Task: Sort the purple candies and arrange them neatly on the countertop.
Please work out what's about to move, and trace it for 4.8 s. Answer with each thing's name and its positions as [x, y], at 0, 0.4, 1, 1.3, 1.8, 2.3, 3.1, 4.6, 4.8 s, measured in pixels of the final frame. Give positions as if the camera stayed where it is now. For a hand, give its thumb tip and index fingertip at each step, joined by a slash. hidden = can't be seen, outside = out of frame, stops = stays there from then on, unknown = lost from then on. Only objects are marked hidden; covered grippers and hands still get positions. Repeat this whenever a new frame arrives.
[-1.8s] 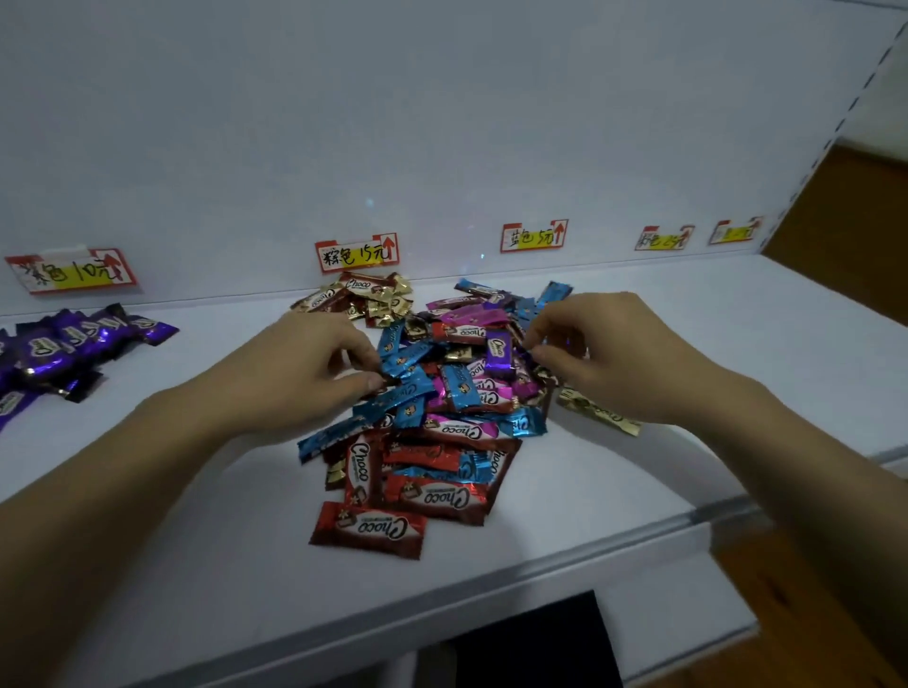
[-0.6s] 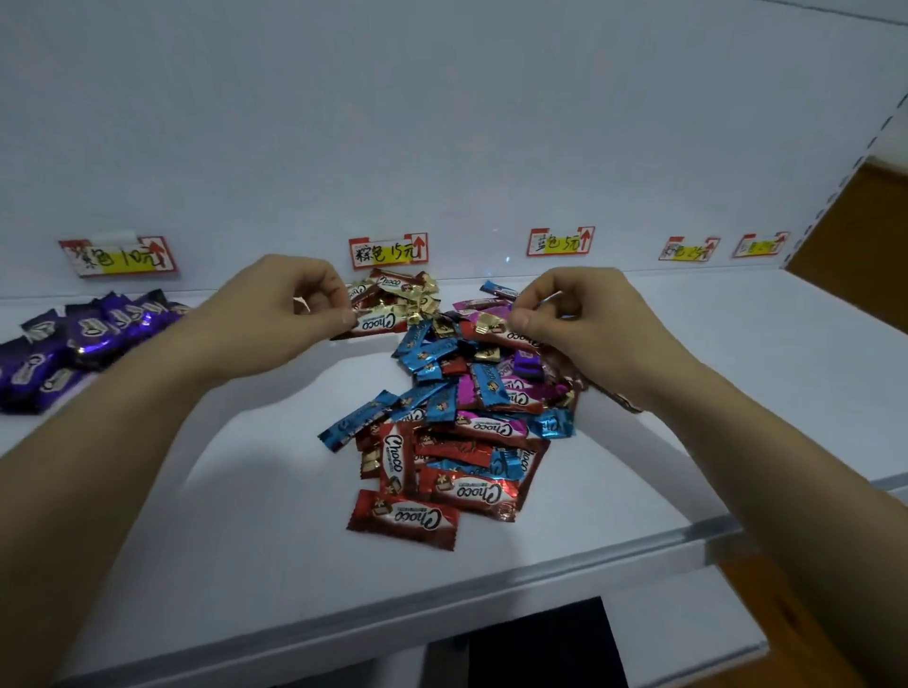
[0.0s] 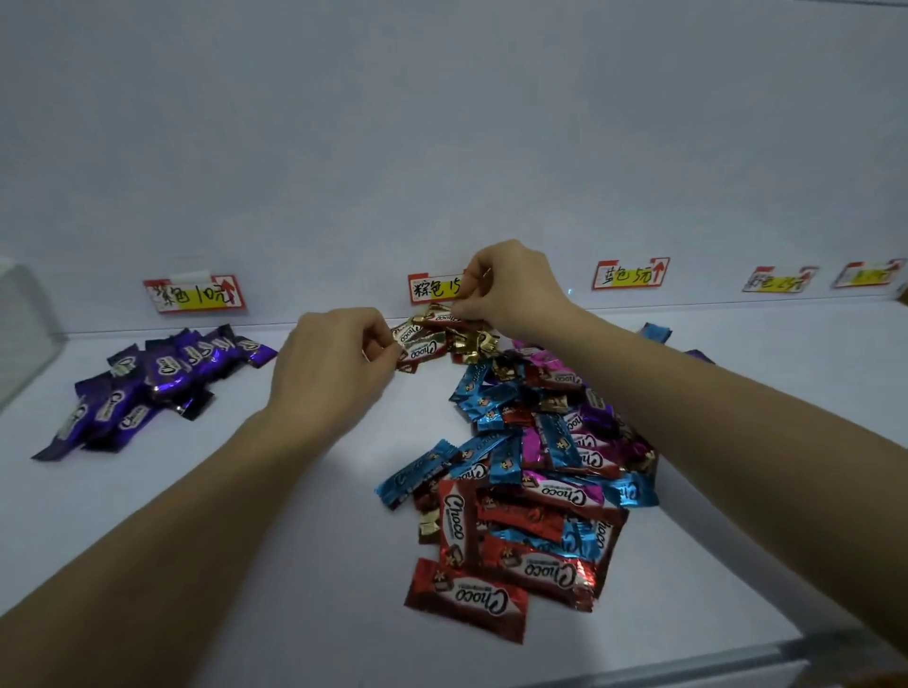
gold and brown candy: [423, 349] [425, 371] stops
gold candy: hidden hidden hidden hidden hidden [465, 439] [393, 445] [420, 358] [420, 358]
gold and brown candy: hidden hidden hidden hidden [541, 390] [521, 348] [501, 358] hidden hidden
red Choco candy: [457, 522] [457, 522] [457, 522] [457, 522] [464, 519] [459, 416] [432, 517] stops
red Choco candy: [467, 599] [467, 599] [467, 599] [467, 608] [461, 617] stops
purple candy: [605, 413] [605, 413] [605, 413] [605, 413] [605, 413] [605, 413] [605, 413] hidden [596, 369]
purple candy: hidden hidden hidden hidden hidden hidden hidden [701, 391] [703, 361]
left hand: [395, 342]/[393, 348] [407, 341]/[397, 349] [434, 501]/[446, 497] [442, 572]/[456, 489] [448, 517]/[449, 492] [438, 420]/[444, 429] [388, 401]/[359, 430] [611, 376]/[610, 383] [579, 361]/[573, 359]
right hand: [451, 309]/[465, 295] [497, 289]/[501, 292] [561, 413]/[511, 399] [542, 409]/[517, 402] [538, 404]/[511, 395] [525, 344]/[531, 351] [520, 341]/[519, 337] [697, 385]/[690, 369] [710, 354]/[706, 348]

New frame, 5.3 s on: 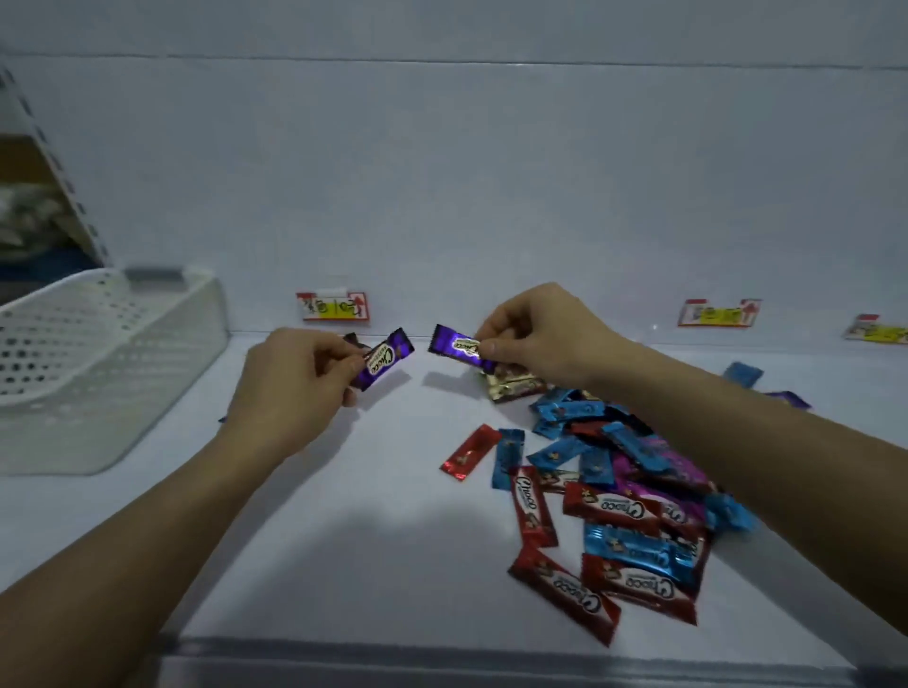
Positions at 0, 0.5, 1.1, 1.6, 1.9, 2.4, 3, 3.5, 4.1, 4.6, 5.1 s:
purple candy: [380, 357] [259, 375] hidden hidden hidden hidden hidden hidden hidden hidden hidden
purple candy: [463, 348] [318, 348] hidden hidden hidden hidden hidden hidden hidden hidden hidden
blue candy: [508, 458] [508, 458] [508, 458] [508, 460] [508, 461] [540, 414] [689, 338] [685, 349] [685, 349] hidden hidden
blue candy: hidden hidden hidden [569, 409] [578, 397] [602, 375] [751, 342] [743, 349] [743, 349] hidden hidden
blue candy: hidden hidden hidden hidden hidden hidden [730, 382] [728, 382] [732, 383] [718, 355] hidden
left hand: [354, 358]/[365, 364] [256, 379]/[242, 394] [488, 403]/[488, 386] [526, 457]/[522, 441] [499, 449]/[526, 445] [525, 424]/[515, 416] [667, 329]/[675, 325] [663, 361]/[673, 316] [654, 366]/[667, 352] [676, 342]/[670, 335] [711, 408]/[739, 403]
right hand: [481, 348]/[478, 350] [332, 344]/[343, 348] [514, 385]/[507, 378] [564, 415]/[535, 389] [580, 390]/[548, 377] [589, 370]/[599, 365] [762, 347]/[763, 345] [756, 375]/[725, 365] [755, 390]/[758, 388] [744, 351]/[746, 354] [724, 391]/[701, 379]

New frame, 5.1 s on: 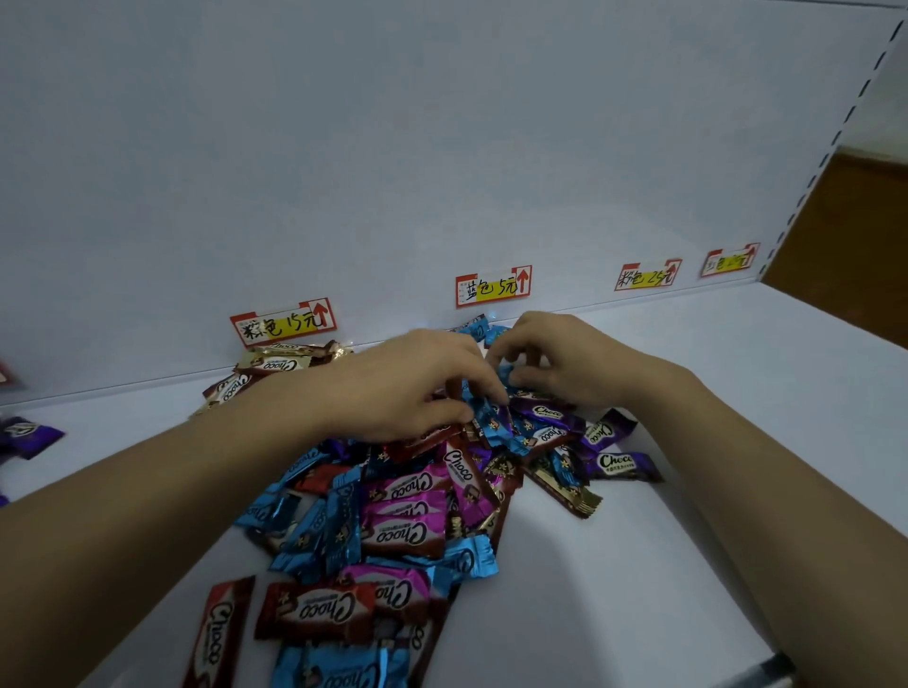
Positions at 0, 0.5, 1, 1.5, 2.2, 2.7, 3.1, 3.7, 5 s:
blue candy: hidden [470, 378] [469, 336] [479, 337] [479, 337] [479, 337] hidden hidden hidden
blue candy: hidden hidden hidden hidden [542, 427] [537, 404] [537, 384] [521, 333] [498, 335]
blue candy: hidden hidden hidden hidden hidden [483, 375] [469, 373] [470, 344] hidden
left hand: [477, 410]/[506, 396] [465, 356]/[473, 354] [462, 322]/[458, 312] [470, 368]/[484, 364] [465, 379]/[461, 374] [474, 379]/[466, 379] [468, 368]/[468, 366] [470, 329]/[466, 322] [413, 375]/[404, 372]
right hand: [506, 376]/[483, 367] [533, 327]/[521, 330] [530, 317]/[542, 322] [526, 415]/[516, 402] [541, 401]/[535, 408] [542, 376]/[536, 390] [547, 364]/[539, 377] [520, 310]/[537, 325] [525, 411]/[501, 407]

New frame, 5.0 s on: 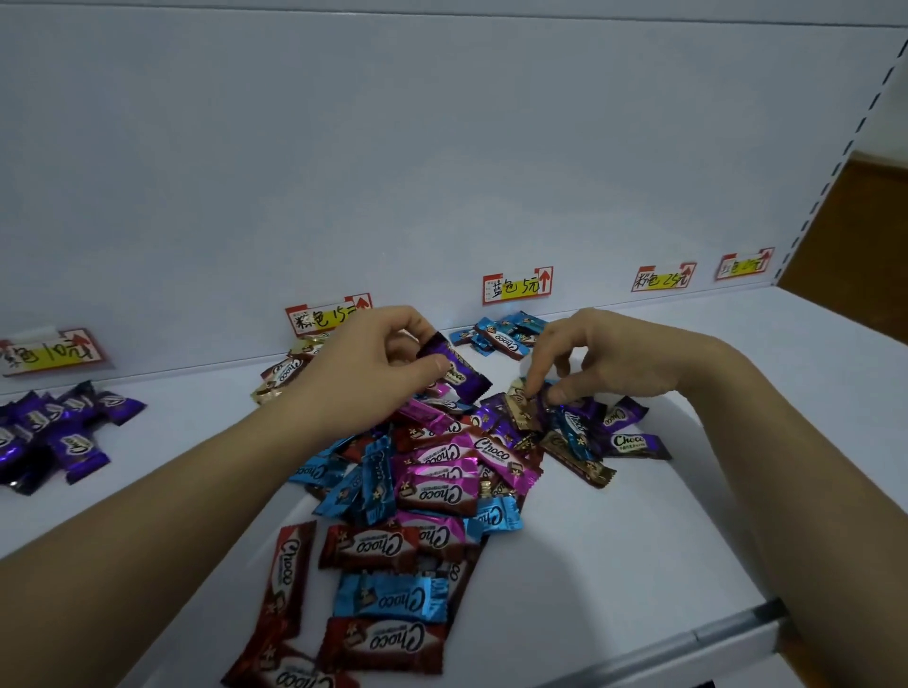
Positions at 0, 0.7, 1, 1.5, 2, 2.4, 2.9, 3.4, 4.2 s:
purple candy: [454, 367] [143, 405] outside outside hidden hidden hidden hidden hidden
purple candy: hidden [280, 356] [135, 388] [65, 412] hidden hidden hidden hidden hidden
blue candy: hidden hidden hidden hidden hidden hidden [303, 476] [301, 470] [274, 362]
blue candy: [392, 596] [392, 596] [392, 596] [392, 596] [392, 596] [392, 596] [392, 596] [377, 587] [338, 345]
left hand: [448, 357]/[441, 355] [106, 406]/[109, 417] outside outside [192, 493]/[193, 452] [303, 486]/[322, 467] [274, 564]/[323, 554] [314, 477]/[337, 424] [250, 359]/[262, 350]
right hand: [546, 395]/[524, 389] [255, 351]/[291, 367] [143, 374]/[144, 390] [52, 398]/[91, 406] [257, 431]/[244, 427] [402, 445]/[381, 438] [399, 556]/[391, 526] [388, 602]/[379, 551] [357, 337]/[371, 348]

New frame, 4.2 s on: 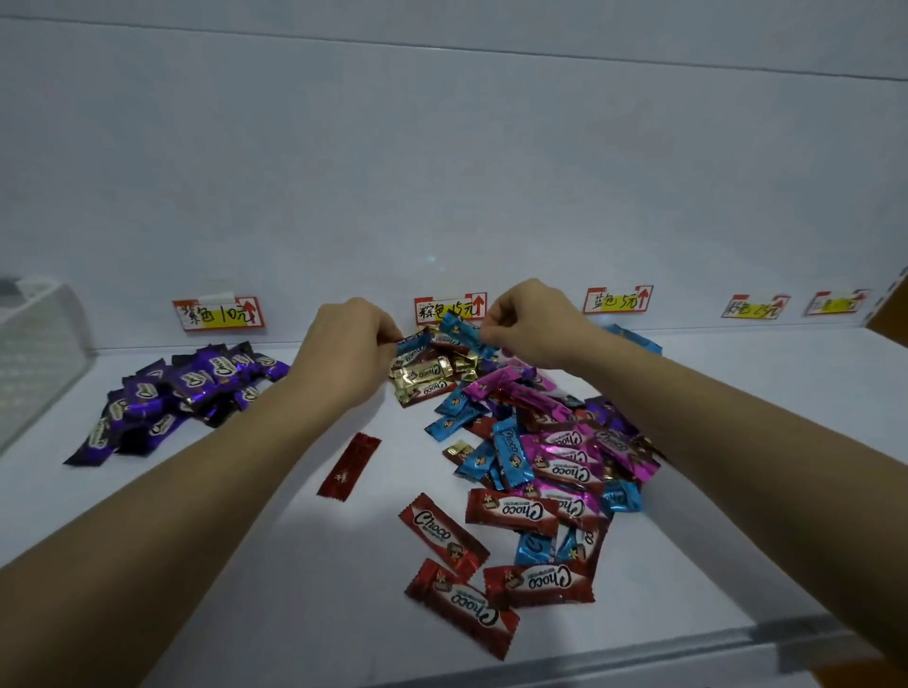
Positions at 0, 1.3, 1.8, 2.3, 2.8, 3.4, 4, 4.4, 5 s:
blue candy: [410, 343] [422, 378] [422, 378] [418, 382] [494, 339] [595, 339] hidden hidden hidden
blue candy: [465, 335] [436, 355] [436, 355] [431, 353] [591, 315] [630, 334] hidden hidden hidden
left hand: [392, 338]/[398, 332] [451, 421]/[451, 413] [438, 408]/[439, 407] [409, 381]/[404, 365] [472, 337]/[474, 337] [587, 323]/[566, 322] [524, 384]/[530, 380] [582, 384]/[586, 385] [613, 410]/[618, 391]
right hand: [482, 329]/[491, 341] [530, 442]/[497, 442] [513, 429]/[496, 420] [443, 359]/[444, 344] [605, 318]/[593, 316] [625, 327]/[645, 331] [601, 388]/[574, 386] [611, 416]/[601, 407] [675, 347]/[678, 356]

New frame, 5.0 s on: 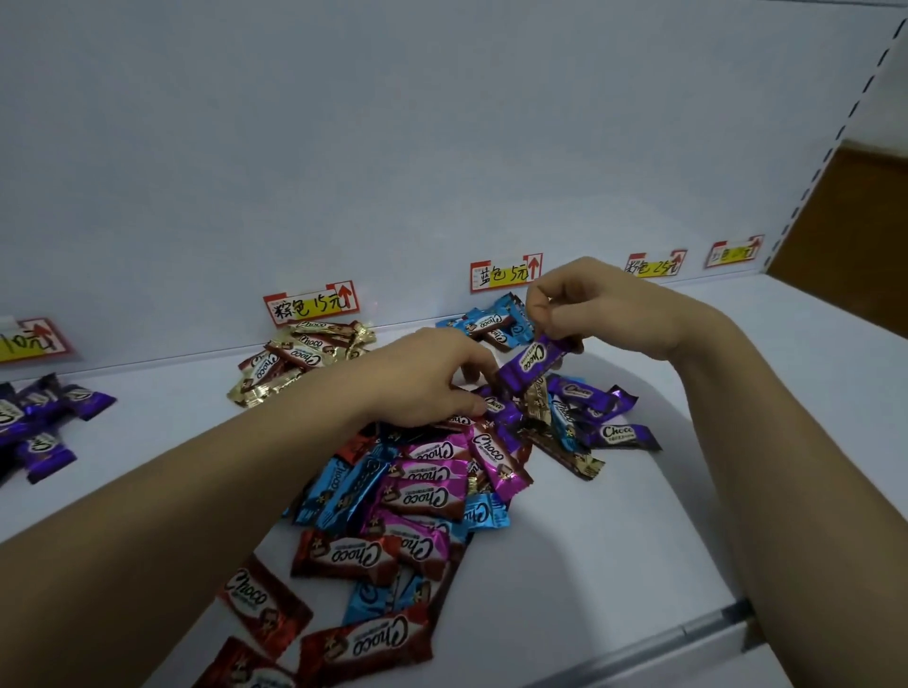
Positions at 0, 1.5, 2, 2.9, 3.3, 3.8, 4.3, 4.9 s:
purple candy: [531, 363] outside hidden hidden hidden hidden hidden hidden
purple candy: [495, 406] outside hidden hidden hidden hidden hidden hidden
blue candy: hidden hidden hidden [268, 483] [264, 441] [418, 319] [469, 320] hidden
blue candy: hidden hidden hidden [341, 485] [331, 395] [513, 296] [515, 308] hidden
left hand: [491, 402]/[500, 378] outside [2, 456]/[17, 425] [286, 479]/[301, 457] [235, 454]/[234, 446] [406, 311]/[410, 310] [458, 298]/[439, 307] [318, 425]/[326, 403]
right hand: [543, 325]/[548, 336] outside [103, 392]/[102, 380] [350, 482]/[323, 472] [349, 375]/[345, 381] [538, 283]/[528, 287] [516, 282]/[533, 286] [368, 369]/[355, 360]

